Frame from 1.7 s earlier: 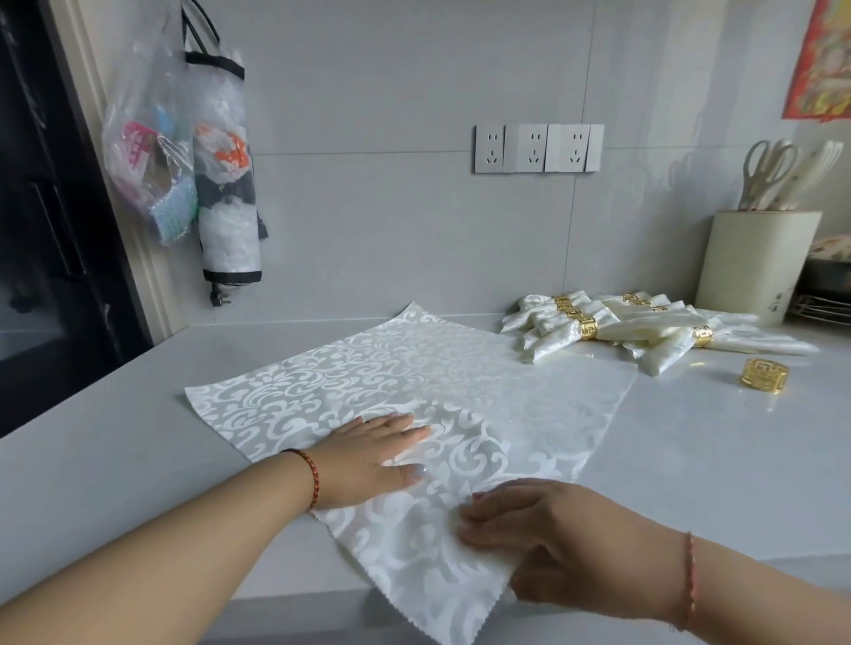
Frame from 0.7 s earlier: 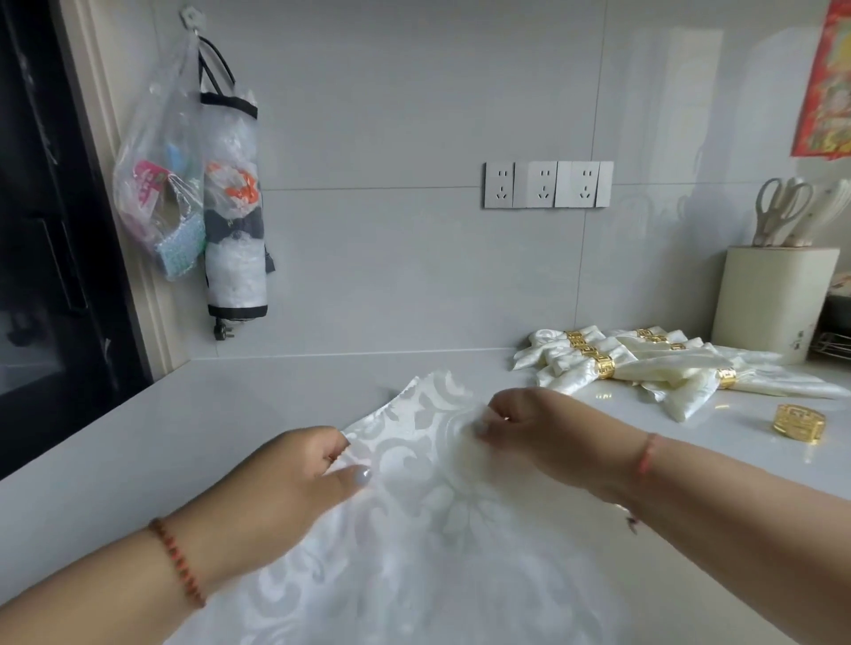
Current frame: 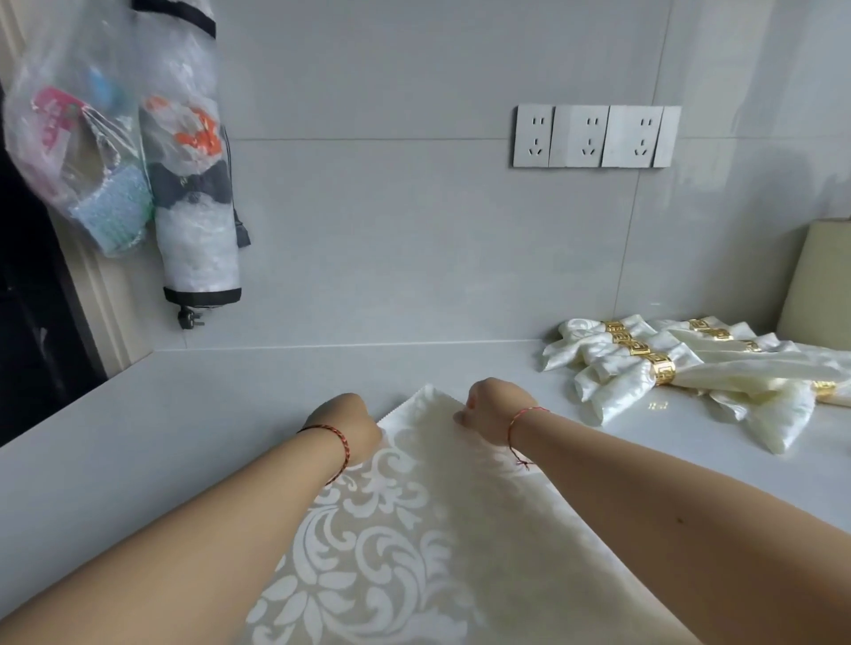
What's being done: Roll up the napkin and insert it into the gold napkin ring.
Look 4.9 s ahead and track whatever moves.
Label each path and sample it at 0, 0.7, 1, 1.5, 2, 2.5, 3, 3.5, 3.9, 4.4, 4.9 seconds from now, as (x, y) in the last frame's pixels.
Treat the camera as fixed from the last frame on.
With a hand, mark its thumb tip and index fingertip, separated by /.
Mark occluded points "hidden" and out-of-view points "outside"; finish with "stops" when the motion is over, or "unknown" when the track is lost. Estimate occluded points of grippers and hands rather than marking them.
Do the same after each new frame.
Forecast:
white patterned cloth napkin: (432, 532) (436, 531) (439, 540) (440, 544) (442, 554) (445, 568) (446, 573) (443, 574) (447, 580) (451, 577) (440, 593)
left hand: (366, 431)/(357, 436) (393, 431)/(390, 427) (384, 428)/(400, 424) (425, 445)/(408, 422) (414, 435)/(407, 430) (399, 454)/(389, 458) (412, 463)/(412, 445) (394, 464)/(401, 458) (418, 474)/(398, 476) (404, 493)/(404, 474) (381, 493)/(397, 508)
right hand: (462, 411)/(479, 420) (452, 419)/(471, 416) (473, 418)/(461, 418) (444, 432)/(458, 430) (445, 432)/(454, 426) (469, 438)/(462, 448) (448, 459)/(447, 439) (465, 450)/(460, 449) (462, 478)/(463, 473) (462, 493)/(472, 471) (500, 476)/(475, 492)

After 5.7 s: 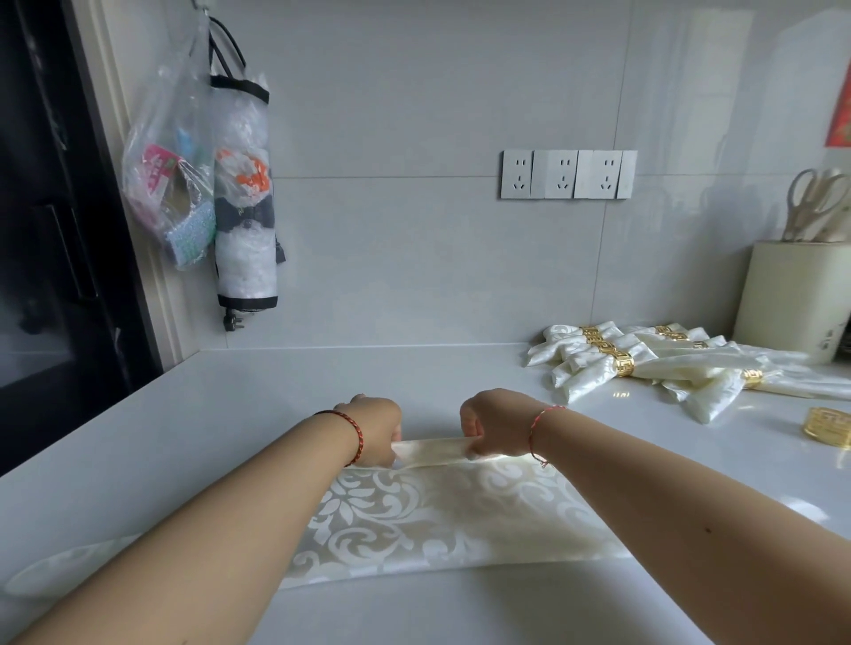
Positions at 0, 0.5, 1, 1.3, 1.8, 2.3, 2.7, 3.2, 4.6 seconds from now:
white patterned cloth napkin: (432, 505) (438, 514) (439, 511) (436, 511) (437, 524) (438, 520) (441, 531) (443, 530) (468, 561)
left hand: (401, 457)/(396, 443) (390, 461)/(386, 471) (400, 475)/(397, 454) (395, 470)/(396, 469) (405, 485)/(370, 496) (404, 502)/(404, 485) (380, 507)/(401, 521) (409, 527)/(396, 494) (436, 602)/(446, 594)
right hand: (470, 449)/(469, 438) (491, 453)/(494, 462) (473, 469)/(475, 452) (478, 459)/(475, 456) (491, 477)/(494, 483) (483, 493)/(487, 480) (512, 491)/(489, 508) (486, 518)/(482, 488) (571, 573)/(521, 561)

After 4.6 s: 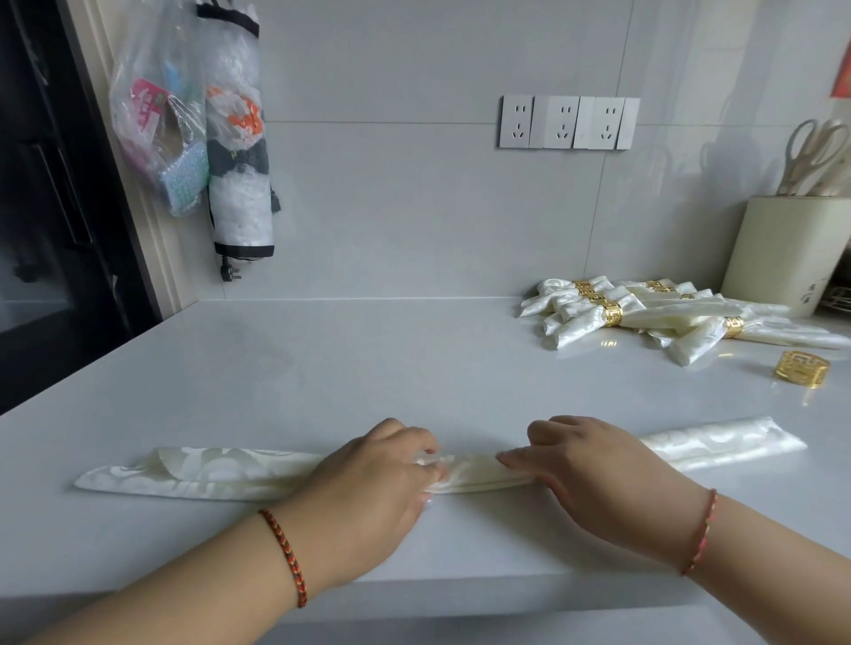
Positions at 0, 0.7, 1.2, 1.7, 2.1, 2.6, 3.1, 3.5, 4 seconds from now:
white patterned cloth napkin: (459, 472) (466, 474) (444, 474) (424, 481) (404, 485) (406, 486) (480, 472) (529, 462) (572, 480)
left hand: (429, 502)/(438, 499) (494, 579)/(471, 450) (401, 449)/(381, 484) (361, 491)/(351, 464) (361, 494)/(367, 491) (333, 492)/(358, 495) (463, 427)/(445, 429) (506, 399)/(478, 439) (532, 441)/(501, 458)
right hand: (551, 483)/(506, 473) (476, 519)/(477, 491) (477, 512)/(453, 460) (449, 516)/(426, 472) (441, 525)/(401, 470) (438, 522)/(400, 471) (451, 432)/(476, 440) (491, 419)/(509, 445) (535, 445)/(574, 465)

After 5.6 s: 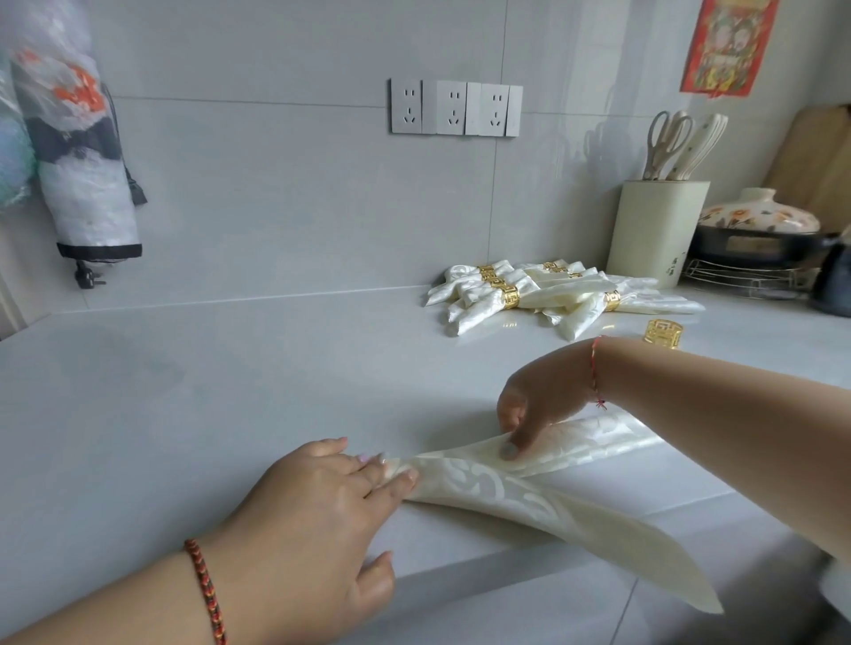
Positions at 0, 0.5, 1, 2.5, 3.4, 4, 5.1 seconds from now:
white patterned cloth napkin: (492, 476) (501, 472) (502, 481) (431, 461) (465, 428) (436, 387) (332, 346)
gold napkin ring: (662, 334) (662, 334) (662, 334) (662, 334) (623, 327) (604, 324) (474, 346)
left hand: (382, 565)/(394, 491) (380, 572)/(388, 499) (374, 482)/(437, 443) (421, 465)/(420, 433) (438, 441)/(471, 419) (415, 406)/(446, 379) (319, 370)/(337, 334)

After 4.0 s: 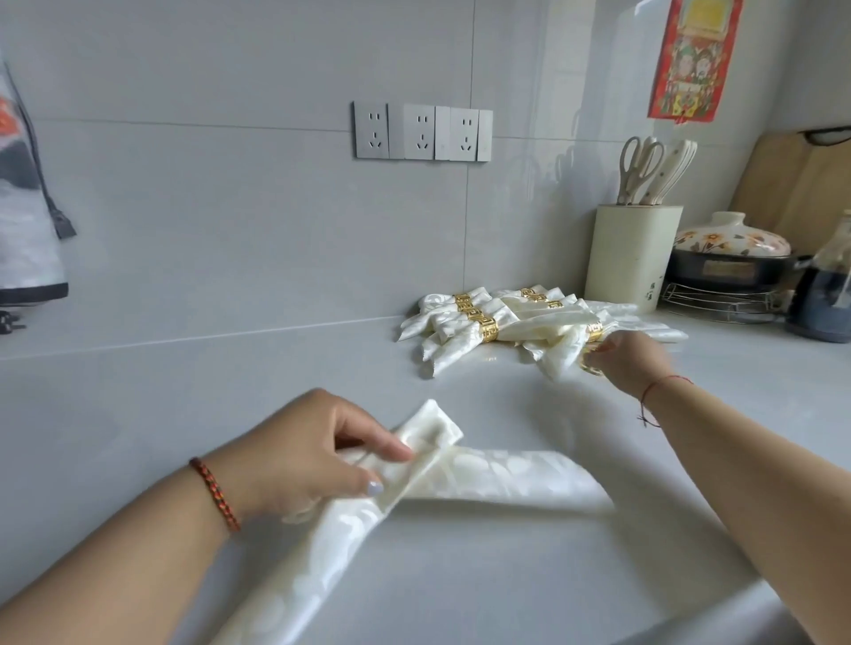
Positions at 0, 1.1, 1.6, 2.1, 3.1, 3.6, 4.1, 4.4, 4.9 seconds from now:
white patterned cloth napkin: (406, 468) (280, 416) (303, 438) (313, 444) (314, 482) (314, 480) (327, 457) stops
gold napkin ring: (590, 362) (433, 401) (401, 422) (339, 424) (314, 449) (305, 443) (322, 422) (329, 420) (298, 422)
left hand: (381, 493)/(418, 458) (264, 447)/(285, 402) (278, 458)/(311, 424) (293, 461)/(332, 412) (295, 498)/(341, 455) (303, 488)/(331, 457) (311, 471)/(335, 432) (309, 476)/(303, 430) (356, 425)/(356, 420)
right hand: (590, 357)/(599, 364) (459, 425)/(460, 388) (433, 452)/(425, 403) (368, 444)/(393, 411) (366, 476)/(365, 422) (355, 471)/(347, 408) (365, 404)/(375, 422) (371, 399)/(376, 424) (365, 396)/(375, 420)

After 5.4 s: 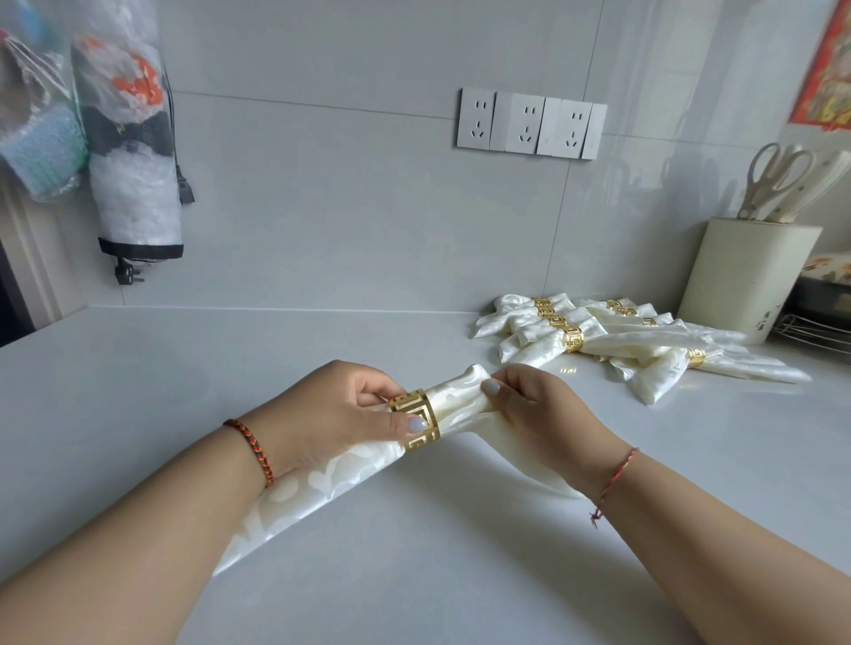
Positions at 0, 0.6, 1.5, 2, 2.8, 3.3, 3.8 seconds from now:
white patterned cloth napkin: (419, 419) (417, 444) (420, 445) (430, 450) (462, 407) (557, 382) (575, 346)
gold napkin ring: (415, 419) (426, 440) (435, 442) (455, 447) (473, 402) (571, 378) (590, 343)
left hand: (429, 430)/(420, 414) (418, 401)/(377, 432) (397, 404)/(384, 423) (407, 413)/(388, 428) (408, 429)/(392, 386) (515, 382)/(499, 366) (539, 349)/(544, 333)
right hand: (483, 378)/(487, 403) (457, 407)/(472, 416) (457, 435)/(456, 399) (454, 476)/(437, 423) (509, 386)/(532, 372) (604, 366)/(607, 355) (618, 329)/(613, 320)

